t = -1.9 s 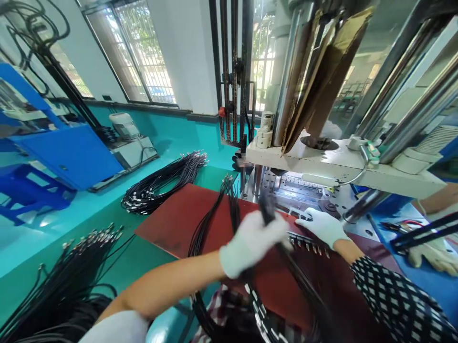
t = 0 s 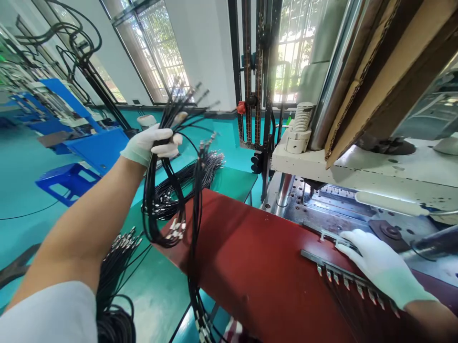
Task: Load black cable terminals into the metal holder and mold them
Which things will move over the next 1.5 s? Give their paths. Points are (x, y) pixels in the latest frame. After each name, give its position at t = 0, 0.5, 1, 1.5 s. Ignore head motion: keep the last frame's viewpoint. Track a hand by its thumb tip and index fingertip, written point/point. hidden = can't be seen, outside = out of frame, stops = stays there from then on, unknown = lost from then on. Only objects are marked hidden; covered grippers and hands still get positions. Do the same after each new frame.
black cable bundle with molded ends: (152, 176) (177, 167) (186, 177) hidden
left hand: (167, 134)/(185, 131) (192, 132)/(195, 123) (231, 172)/(227, 166) (318, 232)/(317, 229)

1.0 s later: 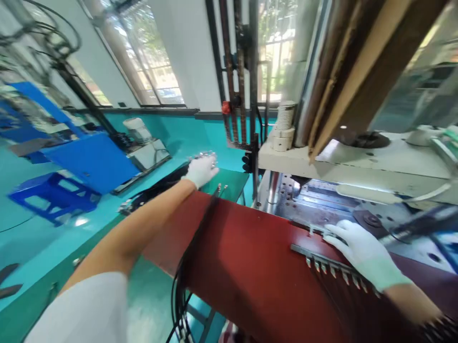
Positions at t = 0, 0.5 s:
left hand: (219, 172)/(215, 166) (306, 225)/(305, 222)
right hand: (325, 232)/(323, 232) (327, 220)/(324, 225)

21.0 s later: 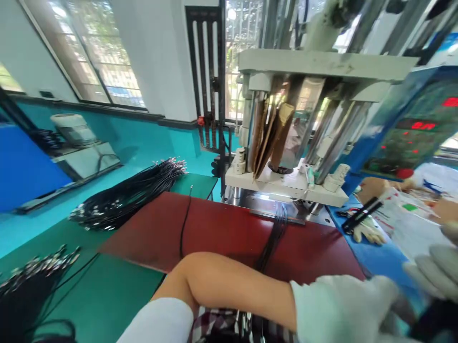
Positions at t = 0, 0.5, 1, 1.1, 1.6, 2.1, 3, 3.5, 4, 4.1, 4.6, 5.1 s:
black cable bundle with metal terminals: hidden hidden (382, 287) (374, 298) (325, 306) (318, 290) (314, 289) (312, 306) (311, 316) (312, 315) (306, 300) (305, 301)
slotted metal holder bar: (281, 218) (281, 218) (281, 218) (281, 218) (281, 218) (281, 218) (247, 217) (263, 223) (261, 225) stops
single black cable: (183, 227) (172, 237) (347, 266) (353, 285) hidden hidden hidden hidden hidden hidden hidden hidden

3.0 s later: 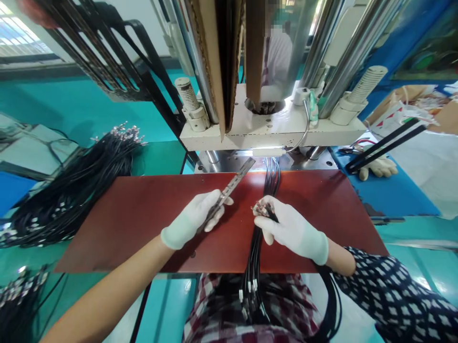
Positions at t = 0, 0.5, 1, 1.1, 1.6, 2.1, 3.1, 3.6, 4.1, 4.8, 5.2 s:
black cable bundle with metal terminals: (326, 274) (322, 290) (321, 302) (322, 302) (315, 291) (314, 293) (316, 289) (316, 285) (318, 288) (315, 292) (319, 294)
slotted metal holder bar: (228, 191) (251, 193) (248, 196) stops
left hand: (220, 191)/(226, 208) (250, 194)/(250, 209) (247, 199)/(244, 213) (247, 198)/(244, 213) (242, 194)/(243, 210) (244, 196)/(244, 211) (245, 198)/(244, 213) (245, 197)/(243, 213) (246, 198)/(245, 215) (246, 200)/(244, 213) (246, 196)/(242, 211)
right hand: (254, 219)/(257, 220) (247, 223)/(250, 235) (246, 232)/(248, 240) (245, 231)/(247, 238) (247, 225)/(254, 227) (247, 221)/(248, 225) (256, 218)/(256, 218) (253, 218)/(254, 215) (252, 220)/(256, 221) (248, 214)/(253, 223) (254, 210)/(256, 214)

